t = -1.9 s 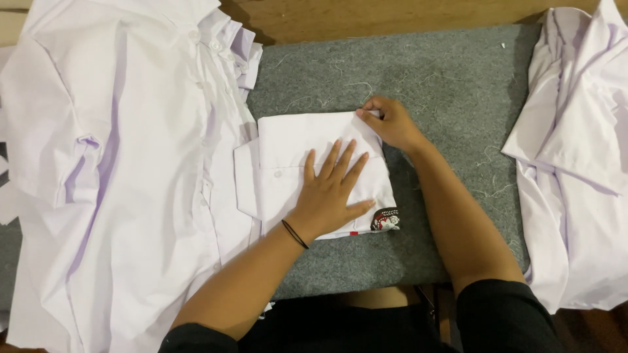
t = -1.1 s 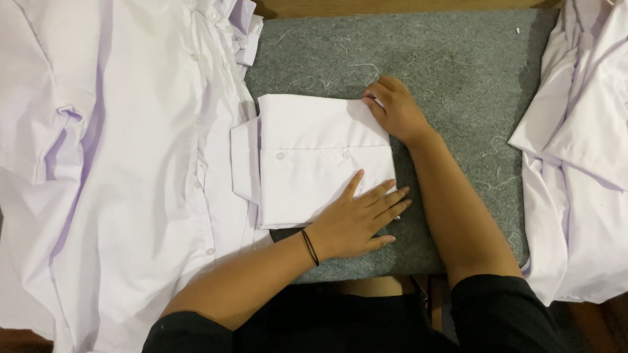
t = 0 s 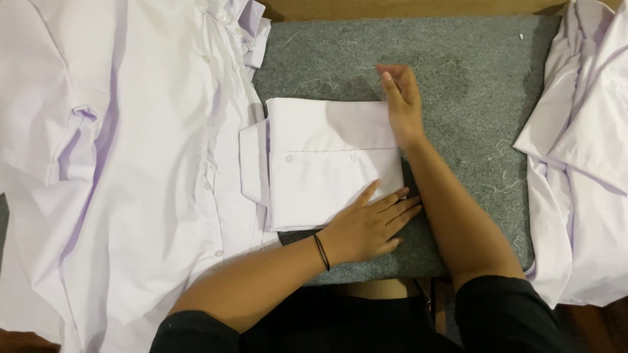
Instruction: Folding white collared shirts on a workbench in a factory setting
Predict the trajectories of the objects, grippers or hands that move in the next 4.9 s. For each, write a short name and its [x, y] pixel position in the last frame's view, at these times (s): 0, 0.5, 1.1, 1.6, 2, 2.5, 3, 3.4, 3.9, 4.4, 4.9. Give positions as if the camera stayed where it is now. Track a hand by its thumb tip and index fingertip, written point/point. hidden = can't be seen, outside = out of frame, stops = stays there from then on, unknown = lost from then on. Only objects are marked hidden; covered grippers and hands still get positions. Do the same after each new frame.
left hand: [402, 241]/[412, 211] [400, 242]/[402, 228] [399, 253]/[405, 234] [397, 254]/[401, 233] [398, 253]/[401, 231] [399, 252]/[401, 233] [384, 238]/[394, 232] [271, 104]/[265, 93] [276, 106]/[278, 102] [280, 101]/[283, 95] [332, 153]/[332, 124]
right hand: [386, 74]/[382, 69] [355, 117]/[342, 120] [294, 166]/[279, 181] [310, 126]/[296, 142] [313, 121]/[305, 132] [320, 99]/[309, 107] [320, 101]/[316, 91] [280, 213]/[274, 189] [273, 220]/[271, 215] [265, 231]/[262, 219] [335, 214]/[327, 180]

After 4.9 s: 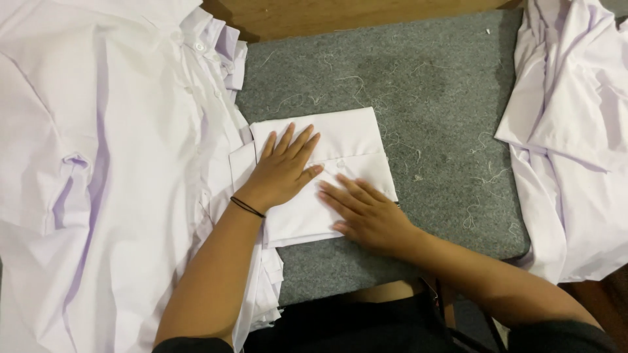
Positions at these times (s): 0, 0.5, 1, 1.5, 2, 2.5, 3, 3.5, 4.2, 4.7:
folded white collared shirt with red patch: [318, 176] [318, 176] [314, 180] [319, 168] [357, 177] [347, 197] [348, 196] [348, 194] stops
left hand: [322, 167]/[318, 138] [324, 170]/[318, 138] [253, 131]/[250, 106] [208, 106]/[234, 97] [272, 170]/[271, 124] [273, 150]/[278, 147] [274, 145]/[279, 142] [275, 155]/[276, 148] [269, 147]/[269, 151] [273, 146]/[273, 151]
right hand: [331, 226]/[320, 194] [339, 243]/[336, 196] [290, 258]/[276, 220] [334, 211]/[302, 177] [424, 112]/[414, 115] [371, 128]/[370, 119] [381, 125]/[376, 118] [386, 123]/[377, 109] [376, 124]/[368, 120] [370, 131]/[365, 120]

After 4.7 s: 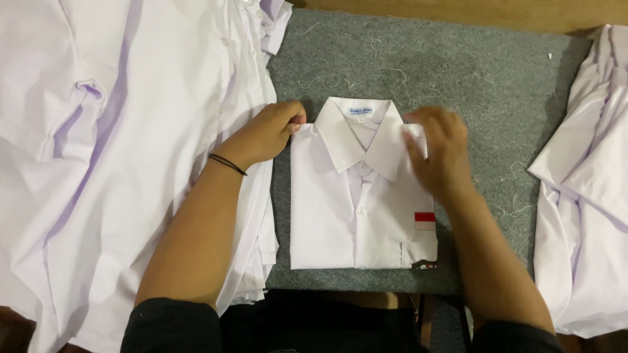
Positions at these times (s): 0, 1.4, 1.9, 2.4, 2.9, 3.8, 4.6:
left hand: [299, 123]/[298, 128] [380, 170]/[376, 169] [407, 303]/[441, 260] [411, 311]/[443, 259] [412, 289]/[427, 247] [415, 283]/[427, 245] [414, 289]/[427, 245]
right hand: [407, 132]/[405, 119] [422, 130]/[416, 122] [418, 123]/[418, 130] [421, 119]/[425, 119] [368, 170]/[366, 163] [370, 173]/[369, 168] [364, 167]/[362, 160]

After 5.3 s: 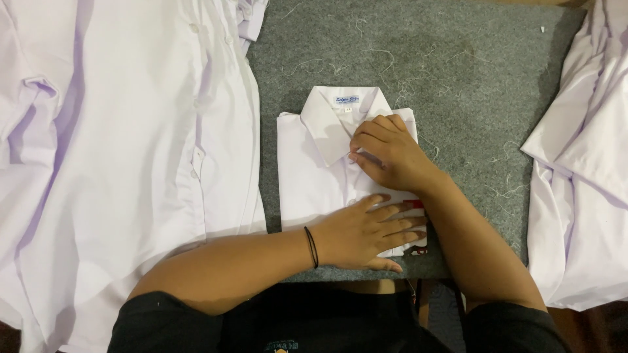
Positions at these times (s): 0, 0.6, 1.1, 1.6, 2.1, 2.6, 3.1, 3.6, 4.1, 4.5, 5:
right hand: [351, 157]/[354, 149] [351, 145]/[354, 148] [357, 152]/[358, 146] [357, 146]/[361, 144] [360, 149]/[358, 148] [368, 170]/[369, 166] [378, 165]/[381, 162] [439, 105]/[448, 109] [356, 153]/[355, 149] [352, 159]/[357, 152] [353, 154]/[356, 153]

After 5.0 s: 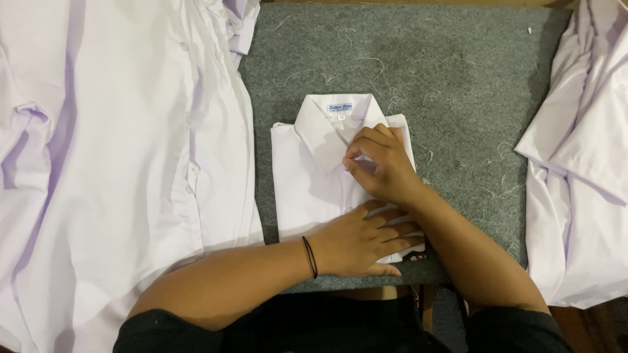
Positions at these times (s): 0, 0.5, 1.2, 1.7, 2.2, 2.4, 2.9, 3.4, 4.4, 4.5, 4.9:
left hand: [405, 279]/[410, 241] [409, 280]/[409, 241] [402, 279]/[419, 239] [401, 281]/[414, 241] [398, 279]/[421, 241] [398, 273]/[410, 242] [360, 147]/[346, 148] [355, 144]/[345, 153] [311, 110]/[312, 111] [312, 108]/[312, 108] [319, 123]/[321, 104]
right hand: [347, 162]/[350, 161] [346, 158]/[349, 160] [354, 153]/[355, 152] [343, 146]/[357, 145] [334, 133]/[357, 141] [341, 119]/[361, 133] [350, 112]/[368, 117] [357, 95]/[376, 106] [335, 150]/[345, 151] [335, 150]/[344, 150] [360, 146]/[357, 131]

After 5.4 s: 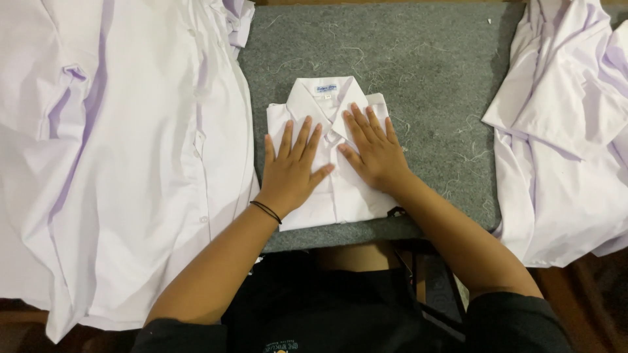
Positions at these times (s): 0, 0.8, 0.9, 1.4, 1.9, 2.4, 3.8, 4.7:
left hand: [332, 166]/[318, 127] [292, 224]/[286, 203] [282, 212]/[275, 186] [281, 213]/[274, 180] [286, 184]/[259, 157] [270, 117]/[265, 97] [280, 102]/[283, 99] [283, 100]/[287, 104]
right hand: [339, 147]/[346, 115] [397, 198]/[390, 175] [409, 182]/[407, 172] [410, 188]/[404, 182] [406, 161]/[404, 147] [391, 159]/[391, 150] [371, 99]/[366, 90] [376, 88]/[376, 99]

